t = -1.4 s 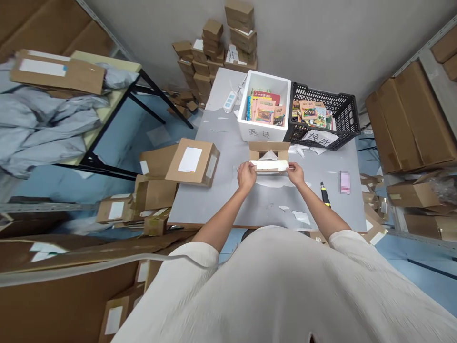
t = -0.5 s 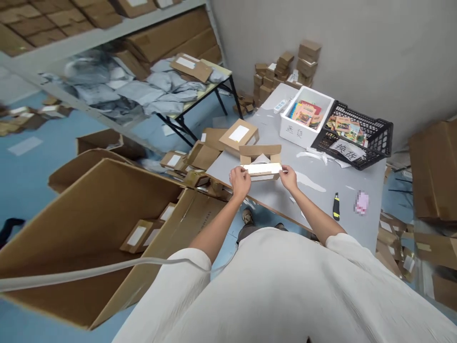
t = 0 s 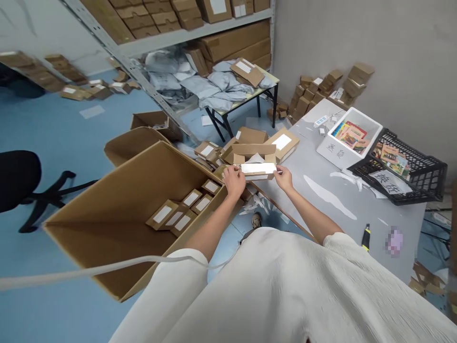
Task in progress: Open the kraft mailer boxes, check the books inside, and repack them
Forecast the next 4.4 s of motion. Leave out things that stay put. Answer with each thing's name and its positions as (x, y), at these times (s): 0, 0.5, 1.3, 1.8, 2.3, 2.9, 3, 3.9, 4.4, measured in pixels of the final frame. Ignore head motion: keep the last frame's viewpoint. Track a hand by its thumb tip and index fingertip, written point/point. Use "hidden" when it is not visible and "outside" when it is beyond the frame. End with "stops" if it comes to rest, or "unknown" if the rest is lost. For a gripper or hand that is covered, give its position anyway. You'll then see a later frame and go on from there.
opened kraft box with raised flaps: (256, 164) (237, 145) hidden hidden hidden hidden hidden hidden hidden
taped kraft box with white labels: (283, 144) (283, 144) (279, 146) (279, 148) (286, 153) (314, 170) (317, 173) (334, 192) (333, 193)
left hand: (239, 173)/(239, 170) (226, 161)/(227, 154) (251, 160)/(254, 152) (267, 159)/(268, 150) (274, 164)/(274, 155) (299, 184)/(301, 173) (303, 187)/(304, 176) (320, 202)/(324, 200) (320, 206)/(322, 208)
right hand: (274, 171)/(273, 167) (251, 150)/(255, 143) (272, 158)/(271, 156) (275, 165)/(278, 161) (284, 168)/(287, 166) (310, 187)/(312, 184) (314, 191)/(315, 188) (339, 205)/(340, 198) (335, 193)/(341, 184)

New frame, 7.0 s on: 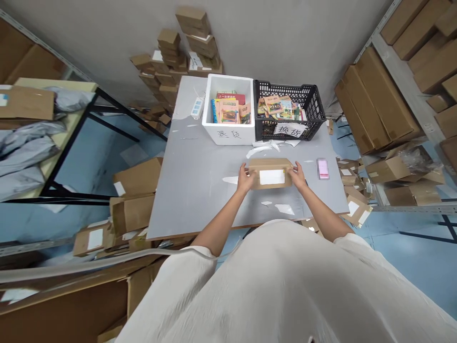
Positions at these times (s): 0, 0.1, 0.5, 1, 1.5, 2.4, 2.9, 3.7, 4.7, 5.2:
taped kraft box with white labels: (271, 174) (270, 172) (270, 180) (271, 181) (274, 174) (274, 178) (255, 175) (267, 168) (259, 169) (262, 174)
left hand: (256, 174)/(246, 163) (254, 173)/(246, 166) (252, 189)/(250, 183) (258, 180)/(253, 169) (255, 175)/(250, 172) (266, 186)/(267, 182) (256, 179)/(256, 172) (252, 176)/(256, 169) (248, 173)/(246, 164) (246, 180)/(244, 173)
right hand: (287, 170)/(294, 162) (288, 169)/(294, 164) (288, 182)/(291, 180) (285, 177)/(289, 169) (291, 173)/(295, 171) (293, 178)/(291, 178) (265, 175)/(276, 168) (278, 171)/(277, 169) (278, 176)/(278, 178) (279, 179)/(280, 176)

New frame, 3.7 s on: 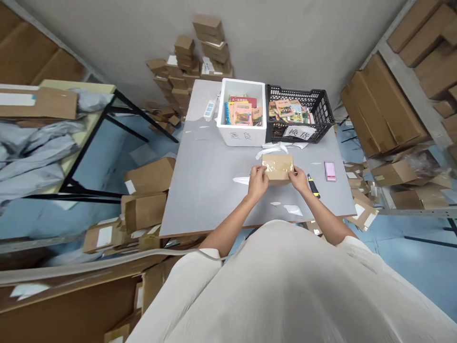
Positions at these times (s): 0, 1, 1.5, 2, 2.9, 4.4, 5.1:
black and yellow utility knife: (313, 186) (313, 186) (313, 186) (311, 180) (308, 183) (282, 174) (279, 174)
left hand: (264, 175)/(268, 168) (260, 173)/(258, 164) (256, 180)/(254, 172) (267, 185)/(268, 177) (271, 194)/(275, 182) (273, 198)/(278, 184) (273, 199)/(280, 184)
right hand: (288, 171)/(287, 169) (288, 176)/(287, 179) (289, 179)/(289, 176) (304, 181)/(303, 181) (308, 190)/(310, 185) (282, 176)/(280, 174) (280, 176)/(278, 174)

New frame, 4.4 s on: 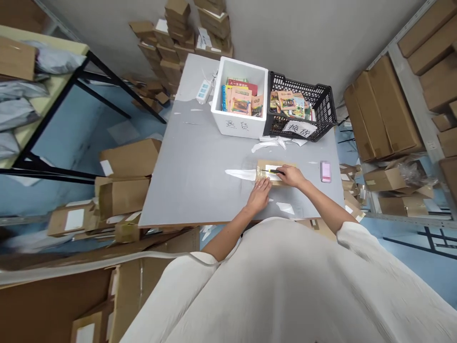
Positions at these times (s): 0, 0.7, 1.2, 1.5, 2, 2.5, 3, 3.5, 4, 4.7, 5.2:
black and yellow utility knife: (277, 171) (274, 171) (275, 171) (279, 171) (291, 173) (315, 177) (312, 184) (308, 179) (302, 174) (304, 186) (305, 179)
left hand: (265, 195)/(272, 182) (266, 196)/(274, 181) (266, 195)/(274, 181) (265, 196)/(273, 182) (265, 196)/(273, 181) (265, 195)/(271, 180) (282, 184)/(285, 175) (281, 185)/(284, 175) (280, 186)/(285, 175) (280, 185)/(285, 175) (281, 175)/(287, 166)
right hand: (278, 174)/(275, 171) (275, 173)/(273, 171) (278, 173)/(276, 173) (281, 173)/(280, 173) (294, 175)/(292, 175) (318, 179)/(315, 179) (315, 187)/(312, 186) (311, 182)/(307, 182) (305, 175)/(302, 176) (306, 188)/(307, 191) (310, 181)/(306, 183)

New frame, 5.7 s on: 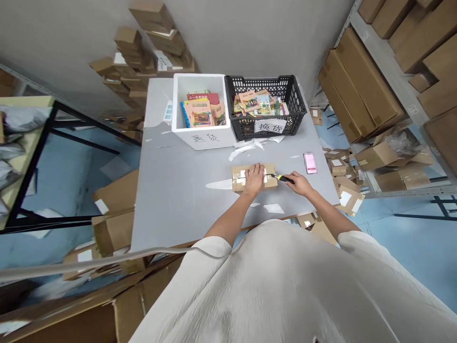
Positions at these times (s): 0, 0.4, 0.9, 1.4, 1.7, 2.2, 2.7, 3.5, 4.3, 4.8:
black and yellow utility knife: (283, 178) (286, 176) (287, 171) (265, 167) (272, 173) (276, 170) (274, 170) (283, 174) (282, 180) (286, 177)
left hand: (263, 176)/(265, 165) (263, 177)/(265, 164) (263, 185)/(263, 174) (252, 188)/(252, 179) (250, 181)/(251, 173) (272, 187)/(266, 171) (258, 188)/(262, 172) (261, 190)/(267, 178) (262, 190)/(267, 178) (264, 187)/(267, 172)
right hand: (286, 182)/(282, 175) (289, 180)/(286, 173) (287, 175)/(286, 170) (269, 172)/(267, 167) (272, 179)/(272, 175) (274, 174)/(276, 171) (273, 175)/(275, 173) (285, 178)/(284, 177) (283, 183)/(285, 185) (285, 179)/(288, 181)

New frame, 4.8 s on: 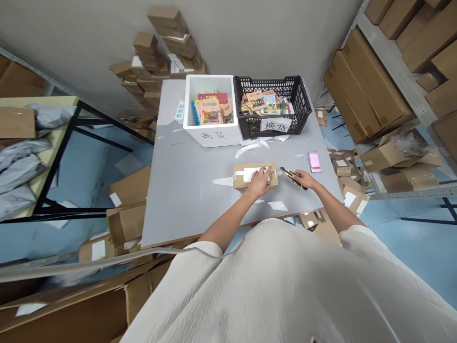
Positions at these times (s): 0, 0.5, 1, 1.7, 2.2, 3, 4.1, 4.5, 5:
black and yellow utility knife: (290, 174) (286, 178) (286, 177) (295, 170) (282, 173) (282, 169) (286, 167) (282, 162) (269, 164)
left hand: (269, 184)/(271, 170) (263, 176)/(266, 162) (264, 173)/(266, 163) (264, 173)/(266, 164) (254, 187)/(244, 171) (247, 181)/(237, 170) (248, 185)/(239, 177) (245, 180)/(237, 172) (246, 180)/(250, 177)
right hand: (289, 177)/(292, 178) (287, 182)/(285, 177) (288, 181)/(284, 175) (293, 175)/(293, 169) (281, 177)/(281, 173) (281, 174)/(282, 173) (284, 171)/(287, 171) (281, 166)/(282, 166) (271, 165)/(270, 166)

